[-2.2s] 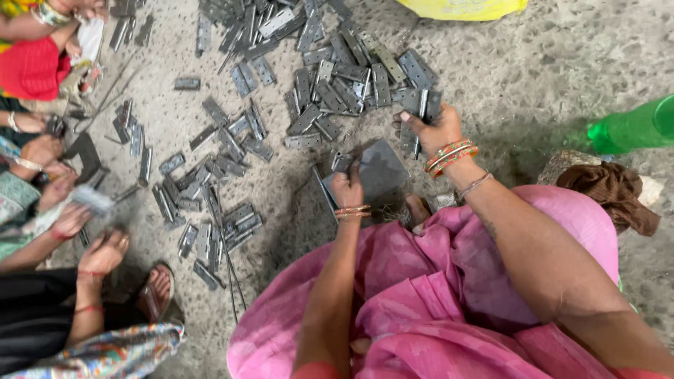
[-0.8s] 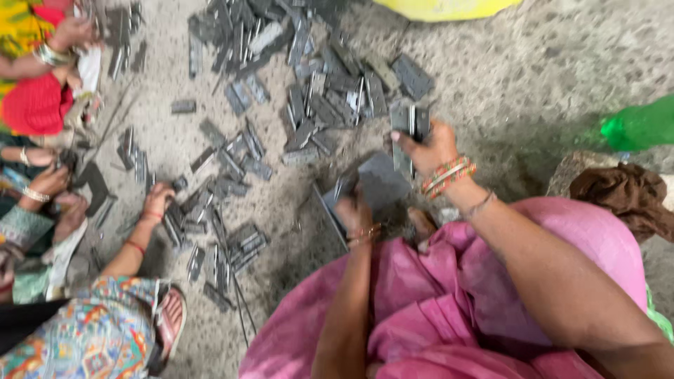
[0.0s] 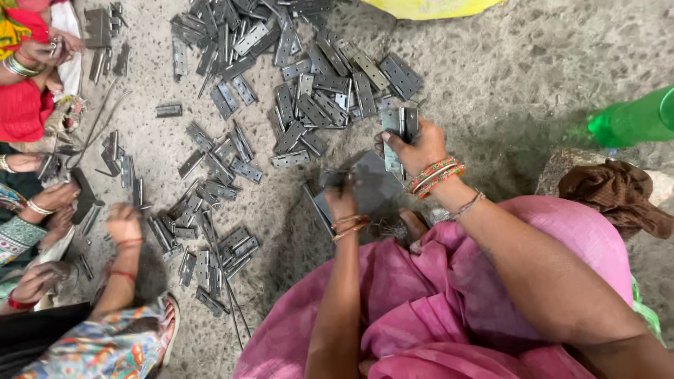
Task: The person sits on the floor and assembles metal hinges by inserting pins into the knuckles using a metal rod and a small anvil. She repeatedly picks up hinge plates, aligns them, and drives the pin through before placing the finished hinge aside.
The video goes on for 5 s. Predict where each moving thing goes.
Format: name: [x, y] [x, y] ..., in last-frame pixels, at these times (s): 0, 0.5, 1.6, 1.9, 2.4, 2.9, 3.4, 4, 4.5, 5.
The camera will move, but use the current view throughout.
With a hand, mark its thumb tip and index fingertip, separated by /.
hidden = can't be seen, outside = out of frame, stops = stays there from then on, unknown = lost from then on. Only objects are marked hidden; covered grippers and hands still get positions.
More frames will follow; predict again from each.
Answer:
stack of metal hinges: [399, 132] [398, 129] [390, 147] [389, 150] [377, 159] [461, 81] [433, 97] [414, 105] [398, 116] [392, 122]
grey metal hinge: [337, 179] [307, 176] [368, 160] [366, 157] [347, 161] hidden hidden hidden hidden hidden
grey metal hinge: hidden hidden hidden hidden hidden hidden [354, 81] [351, 136] [337, 180] [337, 181]
left hand: [350, 173]/[351, 169] [332, 183]/[325, 181] [365, 178]/[370, 173] [359, 179]/[360, 176] [333, 178]/[340, 177] [357, 151]/[353, 146] [374, 93]/[362, 81] [346, 131]/[356, 133] [336, 184]/[343, 185] [337, 189]/[341, 190]
right hand: [386, 136]/[393, 128] [387, 137]/[393, 130] [373, 160]/[378, 137] [378, 161]/[377, 139] [363, 148]/[365, 140] [448, 80]/[455, 61] [421, 88]/[423, 83] [398, 99]/[400, 92] [385, 116]/[390, 105] [381, 124]/[386, 112]

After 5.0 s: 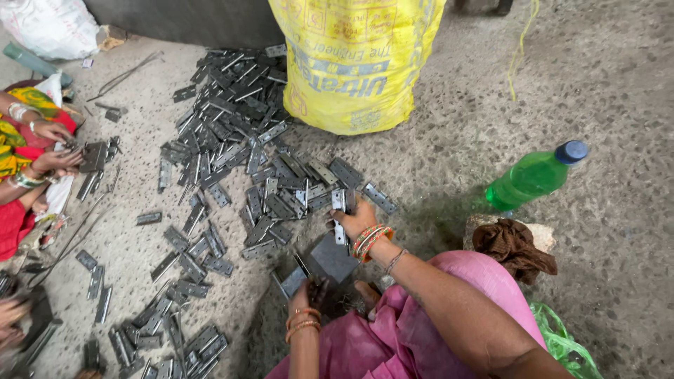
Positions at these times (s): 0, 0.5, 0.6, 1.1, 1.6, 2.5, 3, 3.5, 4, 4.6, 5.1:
stack of metal hinges: [342, 211] [334, 225] [333, 225] [342, 225] [354, 226] [392, 182] [379, 190] [379, 187] [372, 188] [365, 191] [364, 192]
grey metal hinge: [304, 268] [314, 238] [319, 238] [325, 240] [312, 239] hidden hidden hidden hidden hidden hidden
left hand: [305, 275]/[309, 277] [321, 260]/[320, 254] [325, 259]/[322, 254] [319, 258]/[324, 253] [313, 256]/[316, 248] [334, 203]/[333, 198] [338, 200]/[340, 193] [325, 223]/[327, 214] [289, 255]/[289, 252] [289, 268]/[279, 265] [299, 273]/[289, 270]
right hand: [333, 213]/[336, 203] [318, 241]/[334, 222] [319, 241]/[336, 221] [335, 238]/[335, 220] [344, 201]/[352, 211] [383, 169]/[390, 163] [368, 177]/[374, 173] [368, 179]/[372, 171] [360, 180]/[363, 174] [354, 185]/[357, 178] [354, 187]/[356, 178]

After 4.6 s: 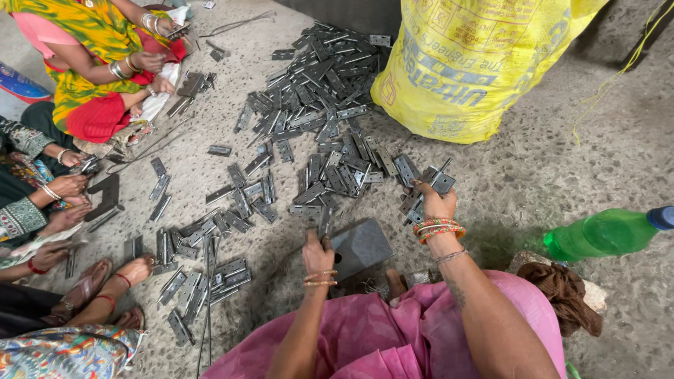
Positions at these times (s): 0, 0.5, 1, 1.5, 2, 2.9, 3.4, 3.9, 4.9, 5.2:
stack of metal hinges: [427, 193] [425, 194] [421, 205] [398, 230] [367, 250] [361, 256] [367, 255] [385, 256] [368, 242] [367, 243]
grey metal hinge: [325, 221] [330, 232] [304, 259] [290, 246] [338, 245] [346, 253] [346, 253] [342, 254] hidden hidden
left hand: [326, 238]/[318, 232] [333, 246]/[325, 240] [306, 266]/[298, 253] [298, 250]/[291, 243] [332, 238]/[328, 228] [341, 262]/[341, 244] [342, 266]/[343, 263] [340, 260]/[343, 256] [324, 278]/[317, 270] [330, 284]/[319, 268]
right hand: [418, 183]/[422, 178] [417, 185]/[422, 178] [404, 192]/[411, 185] [386, 221]/[390, 217] [344, 243]/[368, 243] [343, 255]/[355, 243] [353, 261]/[356, 247] [376, 238]/[377, 238] [350, 247]/[349, 232] [347, 246]/[349, 231]

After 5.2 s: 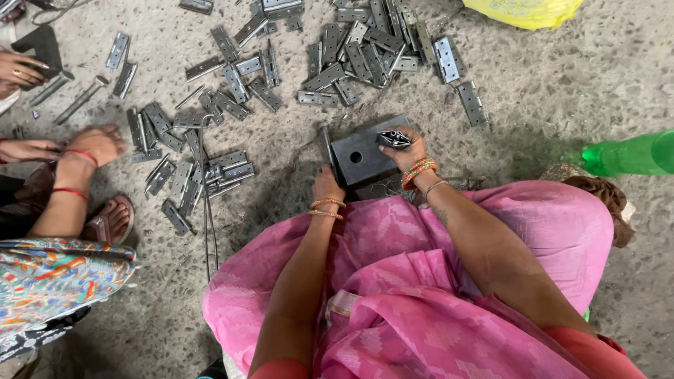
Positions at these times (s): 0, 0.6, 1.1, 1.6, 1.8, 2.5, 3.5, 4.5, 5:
stack of metal hinges: [393, 139] [389, 142] [386, 145] [383, 145] [383, 145] [380, 143] [381, 145] [399, 128] [403, 127]
long metal rod with a flat head: [331, 154] [274, 126] [372, 147] [378, 146] [370, 132] [357, 127] [372, 146] [293, 149] [315, 141]
left hand: [339, 182]/[327, 163] [296, 149]/[299, 144] [358, 172]/[356, 157] [362, 173]/[362, 154] [355, 170]/[354, 150] [349, 172]/[347, 152] [353, 171]/[353, 157] [309, 162]/[304, 161] [344, 160]/[329, 148]
right hand: [370, 141]/[374, 124] [373, 146]/[372, 130] [369, 146]/[373, 132] [369, 146]/[370, 132] [366, 145]/[371, 130] [367, 148]/[368, 135] [365, 147]/[369, 136] [377, 129]/[388, 120] [390, 112]/[389, 114]

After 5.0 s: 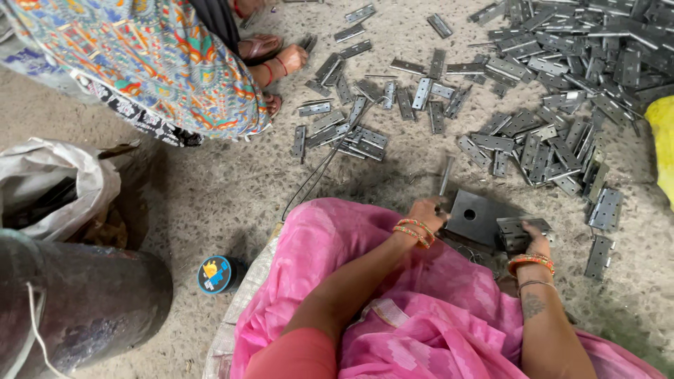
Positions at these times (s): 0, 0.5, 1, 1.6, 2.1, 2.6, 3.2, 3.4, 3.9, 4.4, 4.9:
stack of metal hinges: [523, 232] [440, 230] [257, 210] hidden hidden hidden hidden hidden hidden hidden hidden
shiny metal hinge: hidden hidden hidden hidden hidden hidden [504, 170] [509, 143] [500, 235] [514, 223] [521, 224]
left hand: [454, 214]/[448, 196] [444, 258]/[445, 252] [271, 236]/[271, 219] [164, 190]/[167, 190] [438, 188]/[437, 186] [537, 159]/[516, 144] [517, 179]/[503, 178] [510, 173]/[506, 161] [487, 244]/[486, 235] [504, 229]/[501, 233] [507, 223]/[507, 229]
right hand: [524, 212]/[519, 213] [427, 237]/[425, 228] [452, 239]/[445, 209] [551, 229]/[557, 213] [589, 234]/[603, 230] [544, 224]/[559, 214] [530, 231]/[539, 224] [526, 232]/[534, 226] [504, 229]/[516, 233] [516, 224]/[526, 214] [523, 225]/[530, 218]

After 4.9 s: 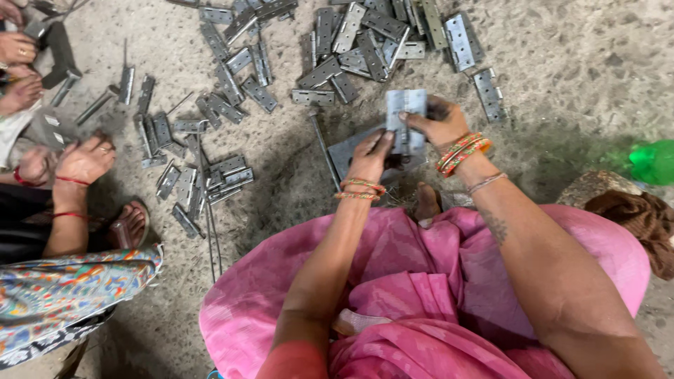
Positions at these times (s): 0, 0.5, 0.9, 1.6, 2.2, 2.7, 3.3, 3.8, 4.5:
shiny metal hinge: [405, 119] [434, 104] [431, 112] [433, 110] [421, 120] [414, 116] [412, 127] [433, 100] [444, 96]
shiny metal hinge: hidden hidden [347, 64] [335, 83] [385, 129] [387, 127] [371, 132] [425, 99] [439, 96]
left hand: [391, 132]/[400, 133] [357, 58]/[360, 39] [352, 67]/[354, 58] [331, 101]/[333, 99] [384, 149]/[376, 146] [382, 140]/[376, 137] [367, 140]/[371, 139] [372, 84]/[361, 78] [383, 76]/[364, 69]
right hand: [407, 119]/[409, 105] [426, 98]/[436, 86] [423, 104]/[427, 101] [426, 103]/[435, 97] [406, 116]/[424, 110] [400, 126]/[411, 105] [393, 120]/[406, 111] [413, 100]/[426, 81] [431, 92]/[449, 73]

